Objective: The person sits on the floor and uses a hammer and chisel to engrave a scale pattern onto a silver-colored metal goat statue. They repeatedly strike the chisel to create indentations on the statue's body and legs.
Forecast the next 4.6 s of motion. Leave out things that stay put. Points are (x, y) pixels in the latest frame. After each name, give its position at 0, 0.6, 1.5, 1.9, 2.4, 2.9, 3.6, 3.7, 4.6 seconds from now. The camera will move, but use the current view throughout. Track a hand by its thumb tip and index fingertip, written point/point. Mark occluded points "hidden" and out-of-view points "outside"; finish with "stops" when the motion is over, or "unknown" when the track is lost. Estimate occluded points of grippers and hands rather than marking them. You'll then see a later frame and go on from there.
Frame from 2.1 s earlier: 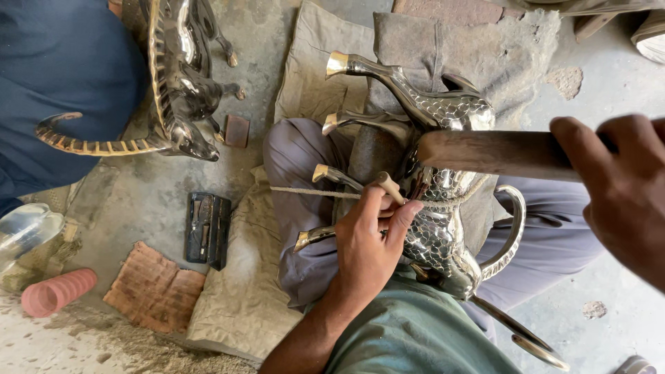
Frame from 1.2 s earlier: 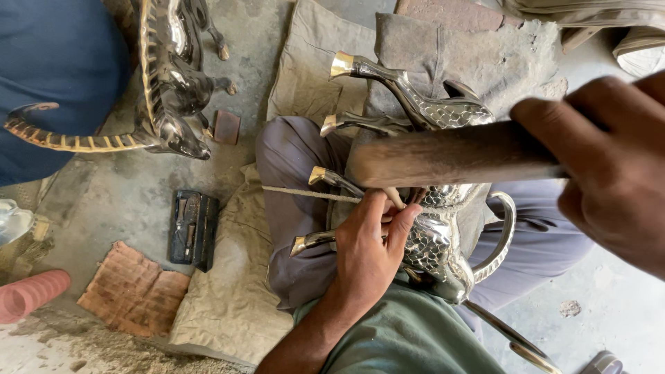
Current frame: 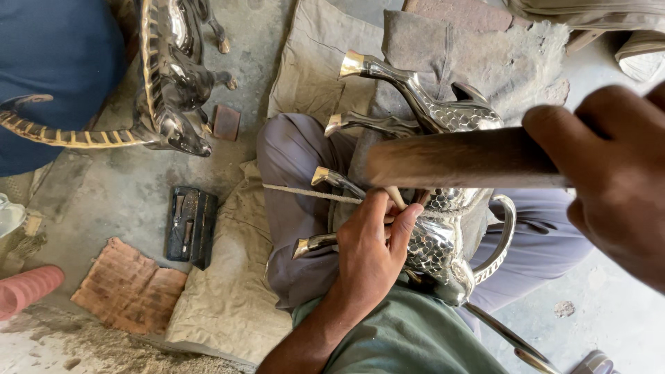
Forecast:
wooden mallet stick: (509, 158) (504, 158) (554, 203) (527, 222) (508, 141) (494, 130) (481, 146) (461, 175) (475, 210)
small engraving chisel: (397, 197) (396, 198) (351, 200) (406, 191) (381, 184) (374, 183) (375, 190) (376, 191) (382, 200)
left hand: (419, 207)/(402, 207) (417, 206)/(400, 202) (374, 215)/(360, 201) (409, 216)/(411, 178) (394, 206)/(378, 194) (391, 206)/(372, 195) (390, 210)/(380, 193) (390, 211)/(381, 189) (396, 216)/(386, 199)
right hand: (568, 171)/(531, 119) (556, 171)/(533, 122) (523, 249)/(533, 253) (494, 246)/(511, 252) (495, 194)/(527, 157) (489, 184)/(503, 150) (486, 192)/(497, 158) (506, 191)/(496, 170) (495, 231)/(503, 184)

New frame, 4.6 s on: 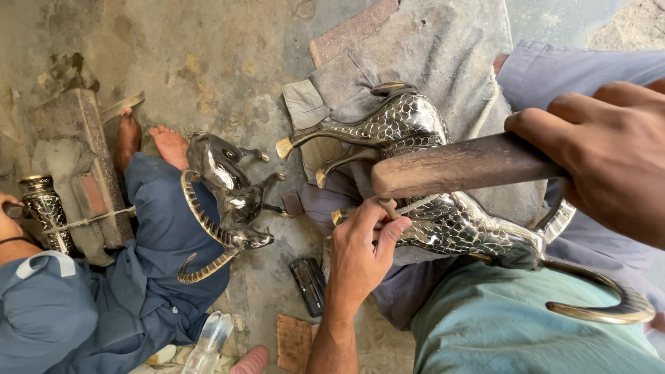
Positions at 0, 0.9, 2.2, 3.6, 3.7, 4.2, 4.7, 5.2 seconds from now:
wooden mallet stick: (499, 161) outside (560, 59) (372, 231) (392, 209) (392, 218) (385, 224) (393, 228)
small engraving chisel: (390, 209) (408, 209) (385, 227) hidden hidden hidden hidden hidden
left hand: (408, 216)/(395, 205) (424, 183)/(401, 191) (403, 218)/(389, 216) (418, 223)/(408, 220) (423, 213)/(412, 209) (425, 219)/(417, 224) (423, 225)/(412, 224) (425, 228)/(414, 221)
right hand: (539, 168)/(511, 118) outside (590, 129)/(595, 71) (421, 188)/(372, 175) (429, 173)/(386, 167) (443, 188)/(395, 168) (437, 182)/(400, 172) (442, 187)/(394, 175)

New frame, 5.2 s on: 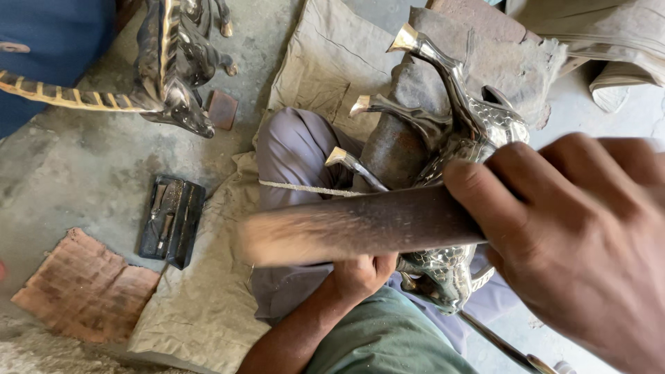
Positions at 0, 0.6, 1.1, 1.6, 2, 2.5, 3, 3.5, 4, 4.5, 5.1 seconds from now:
wooden mallet stick: (405, 220) (393, 238) (429, 219) (499, 201) (525, 234) (518, 231) (508, 201) (511, 206) (494, 228) (490, 244) (457, 239)
small engraving chisel: hidden hidden hidden (411, 225) (405, 225) (398, 224) (391, 224) (405, 228) hidden hidden hidden
left hand: (394, 234)/(391, 222) (394, 230)/(384, 222) (395, 235)/(396, 218) (425, 239)/(416, 216) (411, 235)/(435, 233) (411, 235)/(429, 239) (410, 233)/(399, 226) (413, 241)/(409, 225) (410, 244)/(410, 239) (406, 252)/(398, 247) (409, 259)/(398, 247)
right hand: (491, 214)/(465, 175) (486, 216)/(468, 182) (505, 221)/(489, 183) (549, 233)/(566, 189) (565, 240)/(574, 210) (575, 242)/(572, 213) (577, 227)/(560, 198) (582, 231)/(563, 192) (562, 243)/(555, 213) (560, 243)/(559, 206) (532, 251)/(544, 207)

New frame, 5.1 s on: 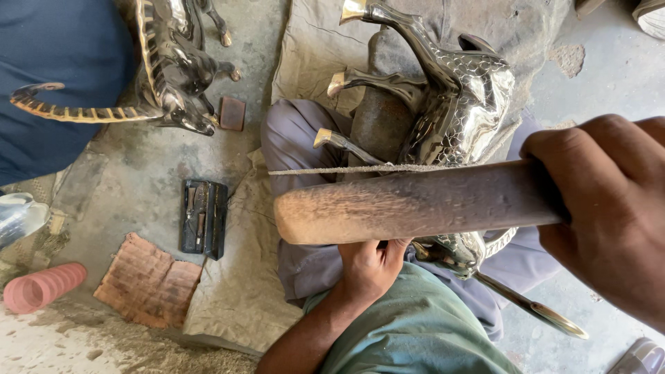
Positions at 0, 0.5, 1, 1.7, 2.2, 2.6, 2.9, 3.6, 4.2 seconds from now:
wooden mallet stick: (457, 201) (417, 233) (426, 240) (405, 250) (430, 235) (419, 235) (388, 249) (390, 270) (444, 251)
left hand: (413, 227)/(403, 217) (399, 236)/(400, 223) (401, 233)/(403, 223) (395, 237)/(395, 226) (393, 236)/(393, 217) (392, 236)/(390, 218) (392, 235)/(389, 218) (392, 236)/(388, 221) (412, 253)/(404, 240)
right hand: (542, 203)/(543, 152) (504, 223)/(506, 171) (499, 226)/(493, 189) (498, 226)/(490, 199) (488, 235)/(495, 202) (485, 232)/(484, 198) (472, 212)/(474, 188) (489, 243)/(488, 214) (500, 238)/(488, 199)

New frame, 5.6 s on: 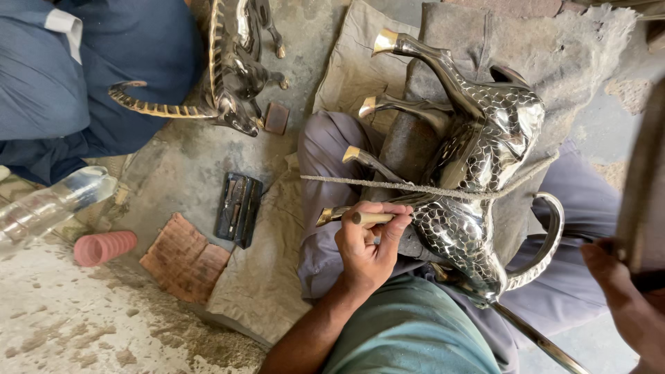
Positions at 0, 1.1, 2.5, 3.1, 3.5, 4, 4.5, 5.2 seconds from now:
wooden mallet stick: (646, 182) (436, 191) (417, 251) (437, 215) (400, 194) (429, 199) (409, 212) (416, 213)
small engraving chisel: (376, 218) (385, 229) hidden hidden hidden hidden hidden hidden
left hand: (405, 216)/(385, 204) (411, 228)/(398, 215) (408, 240)/(408, 233) (387, 227)/(386, 227) (402, 221)/(391, 207) (419, 227)/(401, 207) (420, 228)/(407, 210) (418, 230)/(409, 213)
right hand: (577, 258)/(605, 217) (503, 200)/(474, 140) (487, 246)/(475, 207) (508, 221)/(480, 173) (482, 195)/(442, 144) (483, 195)/(451, 157) (470, 201)/(446, 165) (478, 197)/(446, 166)

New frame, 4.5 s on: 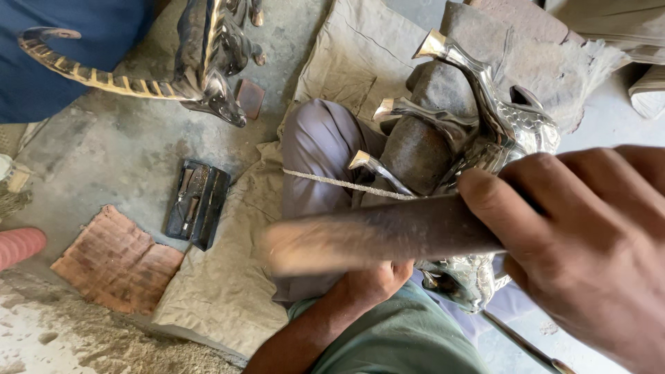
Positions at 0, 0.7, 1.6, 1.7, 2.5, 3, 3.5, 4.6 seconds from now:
wooden mallet stick: (426, 229) (435, 230) (428, 229) (428, 227) (435, 231) (416, 244) (393, 265) (441, 245)
left hand: (413, 235)/(404, 218) (412, 238)/(407, 222) (395, 237)/(394, 231) (392, 240)/(394, 230) (398, 234)/(391, 226) (393, 239)/(392, 228) (392, 239)/(392, 226) (389, 236)/(386, 223)
right hand: (488, 222)/(474, 185) (498, 219)/(474, 187) (513, 243)/(492, 184) (513, 232)/(486, 181) (476, 209)/(462, 175) (477, 234)/(460, 191) (506, 246)/(484, 202) (507, 253)/(490, 210)

